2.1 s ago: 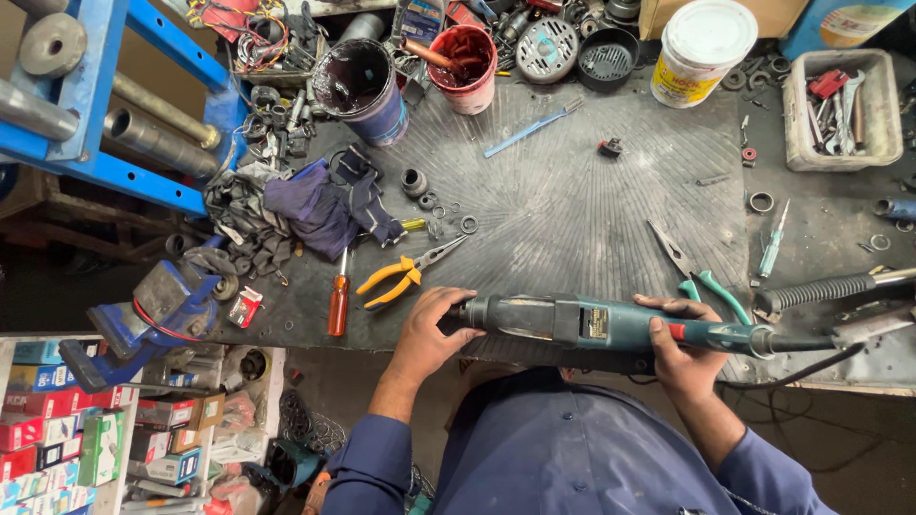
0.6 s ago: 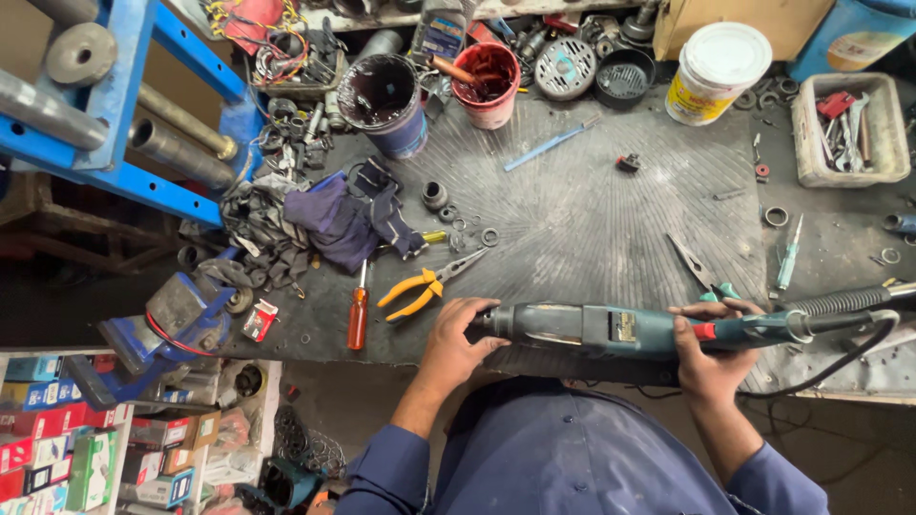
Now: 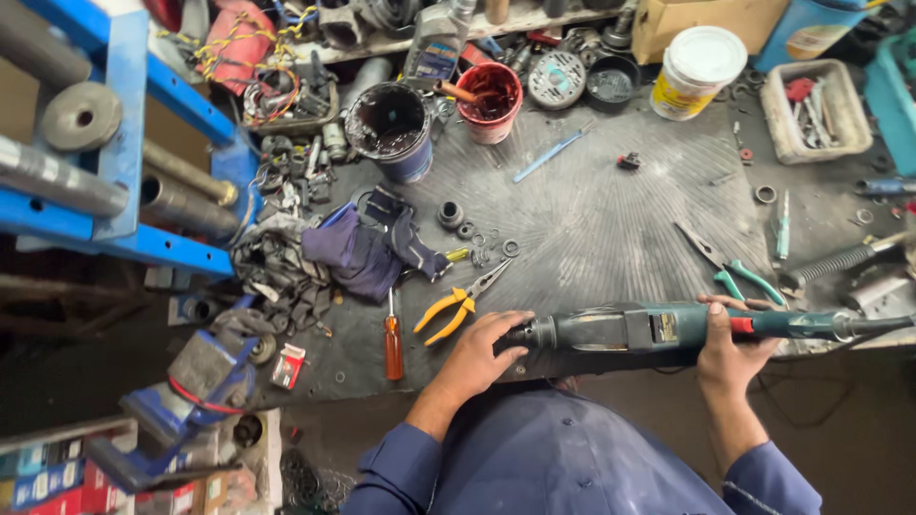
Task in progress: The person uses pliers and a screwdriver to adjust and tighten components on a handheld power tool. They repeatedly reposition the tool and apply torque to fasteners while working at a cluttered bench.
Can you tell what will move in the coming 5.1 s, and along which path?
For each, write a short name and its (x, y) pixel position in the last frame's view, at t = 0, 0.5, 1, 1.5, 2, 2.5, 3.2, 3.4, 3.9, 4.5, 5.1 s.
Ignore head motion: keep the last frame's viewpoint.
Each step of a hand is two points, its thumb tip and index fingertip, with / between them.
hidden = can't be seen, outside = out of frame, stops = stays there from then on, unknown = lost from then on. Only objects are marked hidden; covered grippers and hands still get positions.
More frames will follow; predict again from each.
teal rotary hammer drill: (667, 328) (671, 345) (669, 349) (673, 345) (673, 340) (677, 307) (665, 321) (667, 312) (659, 312) (632, 302) (658, 304)
long orange-handled screwdriver: (392, 329) (392, 329) (392, 329) (392, 329) (392, 329) (392, 329) (392, 329) (392, 329) (392, 329) (392, 329) (374, 426)
left hand: (525, 356)/(529, 312) (526, 362)/(526, 331) (533, 356)/(527, 335) (532, 333)/(529, 329) (502, 324)/(477, 259) (551, 336)/(554, 290) (587, 361)/(582, 289) (599, 356)/(587, 290) (594, 358)/(587, 298) (399, 343)/(367, 327) (364, 418)/(370, 399)
right hand: (714, 299)/(749, 300) (731, 326)/(755, 324) (735, 326)/(766, 322) (733, 324)/(760, 323) (725, 314)/(735, 312) (710, 300)/(740, 285) (667, 367)/(658, 285) (678, 349)/(648, 281) (672, 341)/(642, 274) (663, 328)/(636, 268) (650, 413)/(667, 364)

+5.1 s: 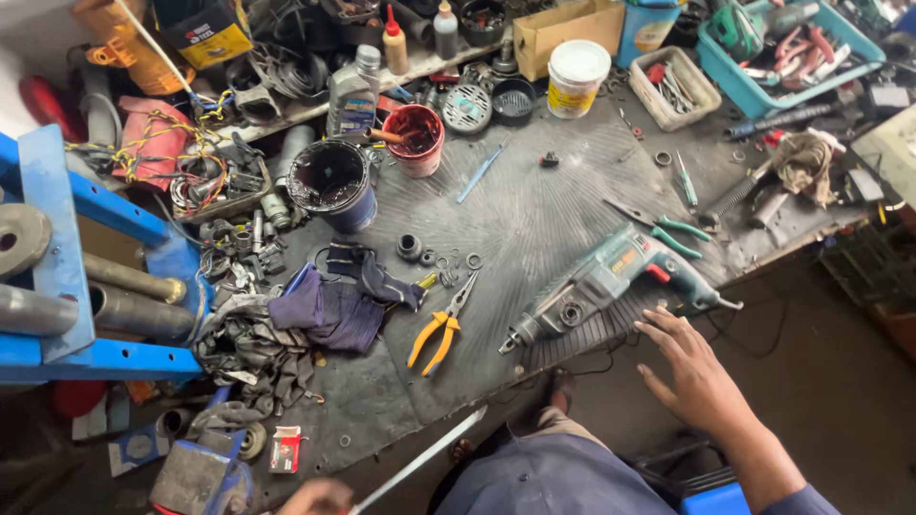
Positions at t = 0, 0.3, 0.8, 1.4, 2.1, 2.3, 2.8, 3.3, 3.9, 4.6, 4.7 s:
long orange-handled screwdriver: (389, 484) (492, 352) (514, 329) (506, 338) (516, 336) (513, 342) stops
left hand: (376, 482)/(376, 461) (469, 390)/(459, 368) (485, 367)/(484, 341) (491, 370)/(465, 370) (497, 374)/(478, 357) (496, 376)/(482, 381) (490, 381)/(477, 370) (495, 379)/(484, 373) (496, 372)/(491, 392) (495, 375)/(488, 389) (495, 375)/(482, 383)
right hand: (640, 369)/(638, 319) (616, 347)/(621, 301) (584, 291)/(583, 255) (580, 277)/(566, 264) stops

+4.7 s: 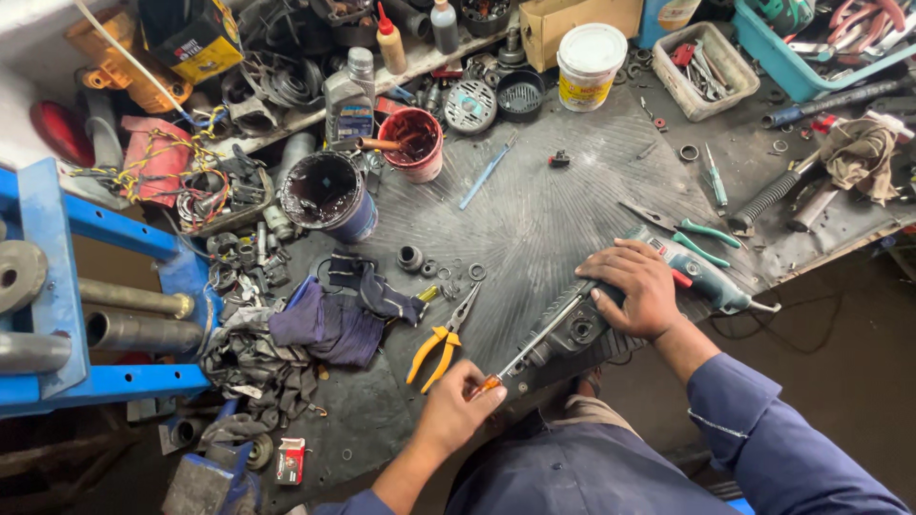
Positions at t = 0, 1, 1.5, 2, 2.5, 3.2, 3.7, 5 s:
left hand: (501, 389)/(488, 396) (500, 390)/(488, 389) (504, 389)/(483, 377) (494, 391)/(476, 377) (494, 392)/(483, 390) (497, 399)/(494, 402) (498, 391)/(492, 392) (500, 392)/(484, 390)

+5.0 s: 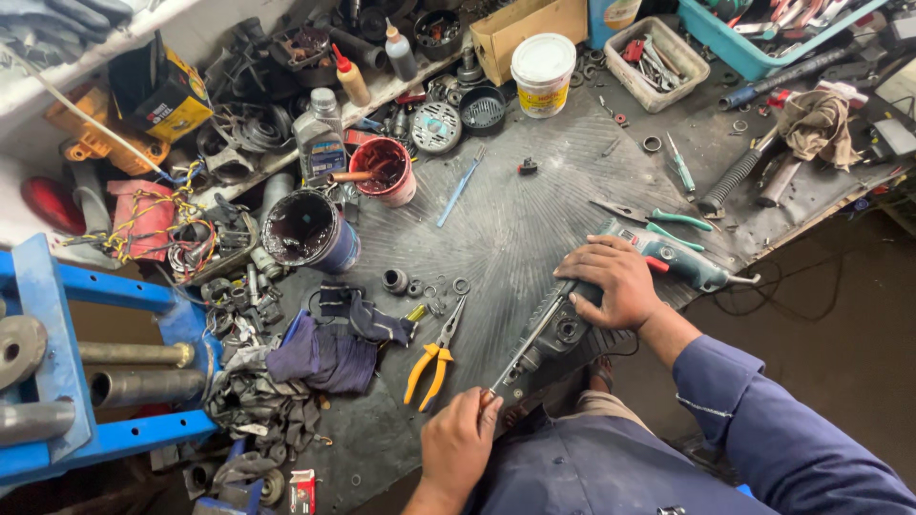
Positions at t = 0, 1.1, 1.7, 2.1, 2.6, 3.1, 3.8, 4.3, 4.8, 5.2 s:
long orange-handled screwdriver: (507, 372) (510, 376) (512, 376) (512, 379) (508, 377) (501, 378) (502, 376) (511, 380) (518, 391) (518, 377)
left hand: (497, 399)/(482, 399) (486, 405)/(494, 406) (495, 413)/(501, 404) (499, 422)/(481, 403) (490, 415)/(478, 407) (477, 419)/(472, 410) (472, 425)/(476, 406) (489, 440)/(466, 425) (469, 423)/(507, 450) (483, 429)/(491, 425)
right hand: (577, 301)/(560, 275) (541, 383)/(520, 346) (544, 384)/(522, 346) (543, 384)/(524, 347) (542, 383)/(526, 350) (538, 377)/(524, 347) (535, 386)/(508, 350) (497, 420)/(496, 409) (503, 438)/(494, 422) (499, 424)/(496, 414)

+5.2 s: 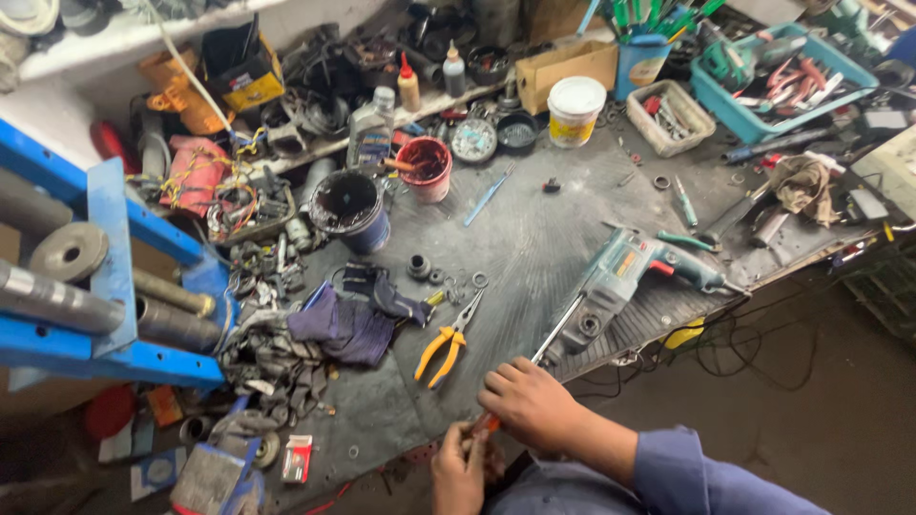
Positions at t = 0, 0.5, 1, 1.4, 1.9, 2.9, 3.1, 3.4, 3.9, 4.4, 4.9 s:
long orange-handled screwdriver: (522, 378) (529, 370) (529, 374) (531, 368) (527, 370) (530, 376) (527, 376) (525, 375) (533, 361) stops
left hand: (481, 426)/(487, 427) (496, 433)/(483, 426) (517, 423)/(492, 392) (516, 410)/(498, 390) (512, 407)/(500, 392) (519, 406)/(507, 390) (528, 411)/(498, 397) (513, 398)/(504, 400) (520, 380)/(510, 390) (527, 379)/(511, 382) (528, 379)/(511, 386)
right hand: (502, 417)/(500, 406) (514, 398)/(511, 388) (531, 390)/(520, 379) (534, 385)/(521, 373) (587, 334)/(580, 305) (571, 340)/(586, 299) (572, 339)/(585, 300) (573, 338)/(582, 301) (608, 337)/(604, 301) (605, 336)/(598, 310) (584, 330)/(578, 306)

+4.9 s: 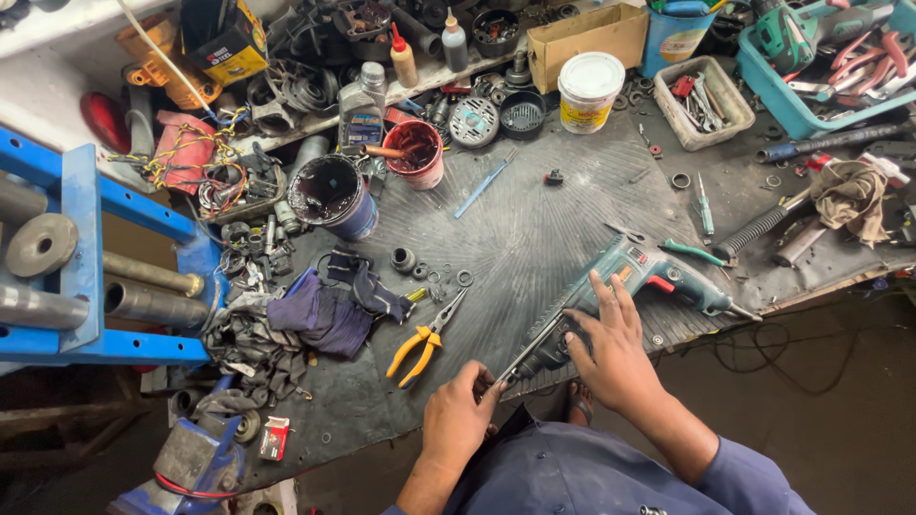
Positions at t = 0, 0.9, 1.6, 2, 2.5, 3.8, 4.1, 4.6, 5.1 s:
long orange-handled screwdriver: (512, 368) (507, 373) (506, 373) (506, 374) (504, 376) (496, 392) (467, 385) (493, 327) (461, 276)
left hand: (506, 385)/(489, 388) (500, 388)/(485, 388) (500, 389)/(485, 392) (501, 389)/(487, 392) (499, 392)/(487, 394) (489, 404)/(472, 400) (463, 399)/(449, 400) (495, 351)/(487, 338) (466, 295)/(458, 288)
right hand: (571, 340)/(569, 313) (572, 341)/(567, 317) (568, 343)/(566, 318) (567, 344)/(565, 319) (564, 346)/(564, 320) (536, 367)/(532, 350) (567, 334)/(563, 312) (563, 350)/(564, 319) (626, 392)/(632, 365)

